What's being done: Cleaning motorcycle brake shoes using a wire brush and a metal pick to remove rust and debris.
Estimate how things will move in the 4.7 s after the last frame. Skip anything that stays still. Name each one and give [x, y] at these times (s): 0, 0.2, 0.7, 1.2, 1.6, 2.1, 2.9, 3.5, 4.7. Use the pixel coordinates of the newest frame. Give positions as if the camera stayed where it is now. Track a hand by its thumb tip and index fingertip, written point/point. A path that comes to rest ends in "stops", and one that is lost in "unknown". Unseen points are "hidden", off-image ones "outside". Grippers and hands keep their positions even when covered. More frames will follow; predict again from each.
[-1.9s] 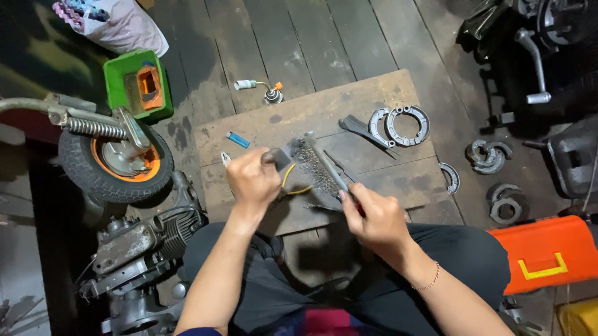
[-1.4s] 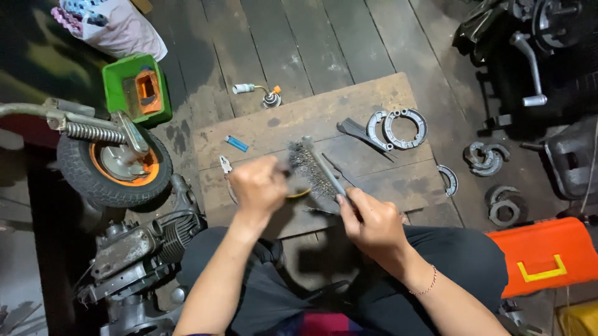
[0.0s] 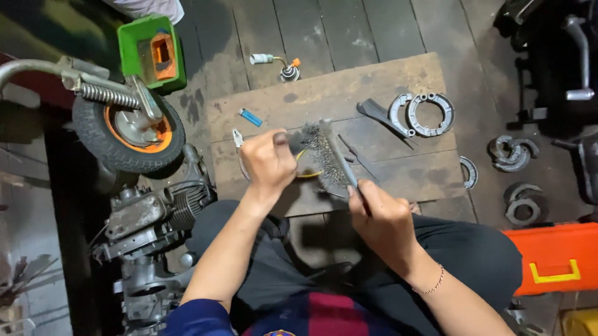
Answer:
wire brush with red handle: [338, 164] [341, 160] [342, 165] [418, 125] [407, 131] [402, 132] [345, 157] [364, 144] [354, 149]
curved metal brake shoe with dark lining: [294, 144] [300, 146] [295, 141] [302, 153] [296, 145] [302, 148] [309, 148] [297, 136] [316, 165]
left hand: [277, 137]/[287, 157] [292, 144]/[297, 145] [281, 140]/[291, 150] [267, 139]/[294, 167] [263, 125]/[305, 153] [265, 130]/[303, 152] [292, 134]/[298, 163] [269, 118]/[289, 150] [312, 151]/[314, 165]
right hand: [353, 188]/[357, 189] [352, 188]/[357, 186] [355, 192]/[362, 194] [425, 153]/[415, 164] [412, 157]/[402, 168] [410, 156]/[399, 164] [356, 180]/[353, 192] [377, 170]/[372, 183] [368, 173]/[366, 184]

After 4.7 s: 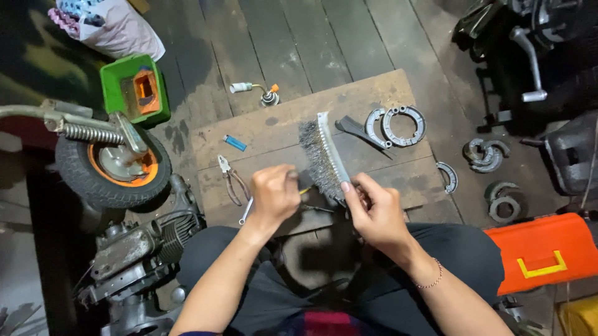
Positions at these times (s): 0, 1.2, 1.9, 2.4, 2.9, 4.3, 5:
wire brush with red handle: [332, 164] [329, 168] [329, 168] [328, 170] [322, 166] [287, 69] [343, 126]
curved metal brake shoe with dark lining: [298, 183] [298, 175] [295, 172] [295, 173] [291, 163] hidden hidden
left hand: [293, 169]/[296, 183] [291, 162]/[290, 184] [278, 158]/[285, 187] [279, 159]/[282, 188] [280, 152]/[282, 179] [348, 186]/[310, 193] [313, 164]/[286, 178]
right hand: [347, 185]/[346, 197] [345, 189]/[344, 199] [345, 189]/[343, 198] [344, 192]/[344, 200] [338, 186]/[341, 197] [296, 73]/[298, 68] [351, 138]/[355, 137]

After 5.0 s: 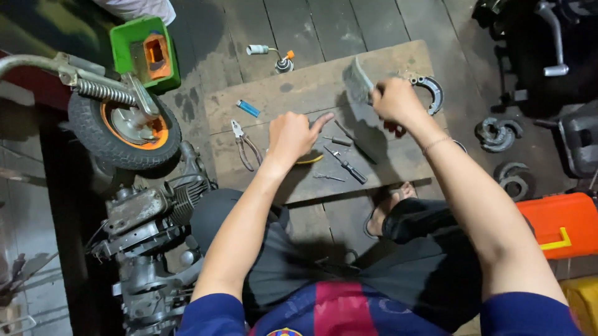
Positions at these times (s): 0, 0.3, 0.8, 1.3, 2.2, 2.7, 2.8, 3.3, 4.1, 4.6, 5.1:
wire brush with red handle: [363, 86] [358, 133] [368, 92] [380, 41] [498, 92] [431, 162] [413, 159] [372, 102] [366, 107] [367, 102] [434, 67]
curved metal brake shoe with dark lining: hidden hidden hidden hidden hidden hidden hidden [309, 118] [301, 108] [317, 119] [298, 111]
left hand: [333, 120]/[303, 137] [331, 122]/[302, 142] [336, 121]/[309, 139] [292, 88]/[277, 128] [231, 72]/[214, 112] [275, 126]/[248, 145] [290, 125]/[261, 151] [300, 103]/[291, 134] [284, 94]/[286, 128] [309, 104]/[298, 135] [283, 96]/[280, 131]
right hand: [371, 97]/[374, 98] [368, 140]/[371, 142] [361, 55]/[371, 63] [389, 53]/[399, 69] [496, 107]/[518, 110] [443, 165]/[446, 164] [427, 158]/[426, 160] [390, 114]/[387, 129] [383, 125]/[385, 135] [379, 119]/[383, 129] [447, 88]/[435, 109]

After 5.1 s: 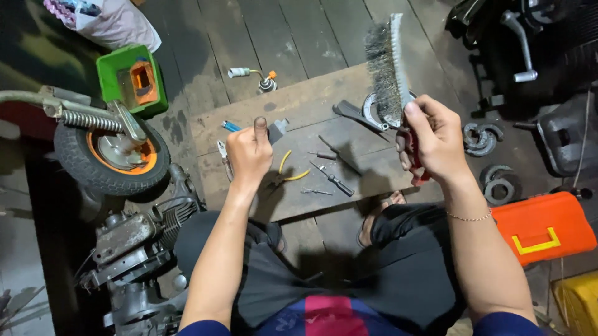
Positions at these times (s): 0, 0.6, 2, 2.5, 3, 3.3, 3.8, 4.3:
wire brush with red handle: [397, 86] [327, 140] [327, 147] [323, 143] [355, 105] [358, 103] [326, 146] [382, 57]
curved metal brake shoe with dark lining: [275, 133] [290, 142] [285, 137] [285, 142] [274, 131] [283, 138] [288, 137] [270, 125]
left hand: [258, 119]/[259, 153] [283, 126]/[276, 159] [267, 125]/[274, 156] [268, 127]/[283, 163] [253, 116]/[265, 154] [275, 121]/[269, 157] [281, 121]/[275, 157] [258, 110]/[268, 148]
right hand: [411, 105]/[402, 125] [345, 149]/[347, 161] [350, 155]/[353, 164] [343, 159]/[348, 165] [367, 125]/[368, 133] [370, 121]/[373, 130] [342, 130]/[349, 135] [370, 8]/[367, 29]

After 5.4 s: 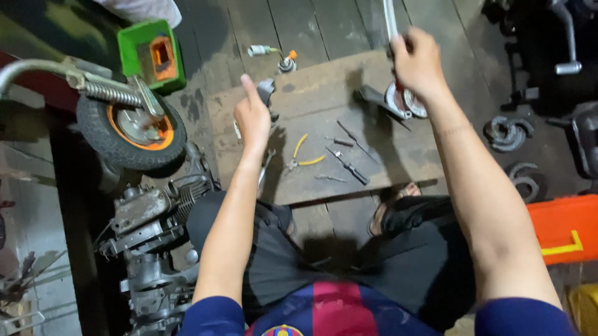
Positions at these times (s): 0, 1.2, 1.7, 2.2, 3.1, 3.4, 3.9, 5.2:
wire brush with red handle: [392, 33] [346, 134] [343, 139] [343, 137] [344, 139] [341, 137] [348, 130] [364, 142]
curved metal brake shoe with dark lining: [265, 95] [319, 126] [305, 120] [308, 124] [309, 125] [301, 119] [317, 135] [329, 146]
left hand: [244, 79]/[264, 115] [311, 107]/[308, 145] [293, 102]/[296, 141] [293, 104]/[296, 145] [296, 106]/[296, 145] [290, 105]/[295, 139] [307, 122]/[303, 136] [330, 134]/[315, 158]
right hand: [392, 37]/[397, 56] [362, 155]/[371, 163] [362, 159]/[368, 167] [362, 158]/[368, 167] [362, 156]/[368, 167] [359, 155]/[363, 164] [362, 152]/[366, 163] [378, 161]/[382, 177]

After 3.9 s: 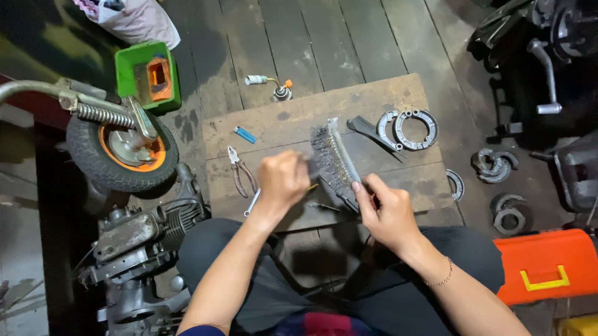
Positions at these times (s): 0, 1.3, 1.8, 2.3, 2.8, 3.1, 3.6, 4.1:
wire brush with red handle: [343, 166] [359, 181] [339, 158] [351, 156] [360, 151] [359, 148] [337, 168] [348, 163]
curved metal brake shoe with dark lining: [312, 169] [325, 185] [277, 187] [317, 149] [329, 152] [330, 150] [305, 156] [322, 162]
left hand: [302, 157]/[298, 170] [326, 175]/[310, 194] [266, 168]/[266, 201] [307, 136]/[307, 166] [316, 133]/[315, 167] [318, 131]/[318, 166] [291, 142]/[297, 177] [312, 144]/[315, 179]
right hand: [357, 189]/[361, 200] [373, 199]/[376, 216] [358, 184]/[355, 200] [365, 178]/[376, 194] [371, 174]/[378, 193] [367, 170]/[373, 187] [354, 187]/[360, 199] [362, 182]/[370, 196]

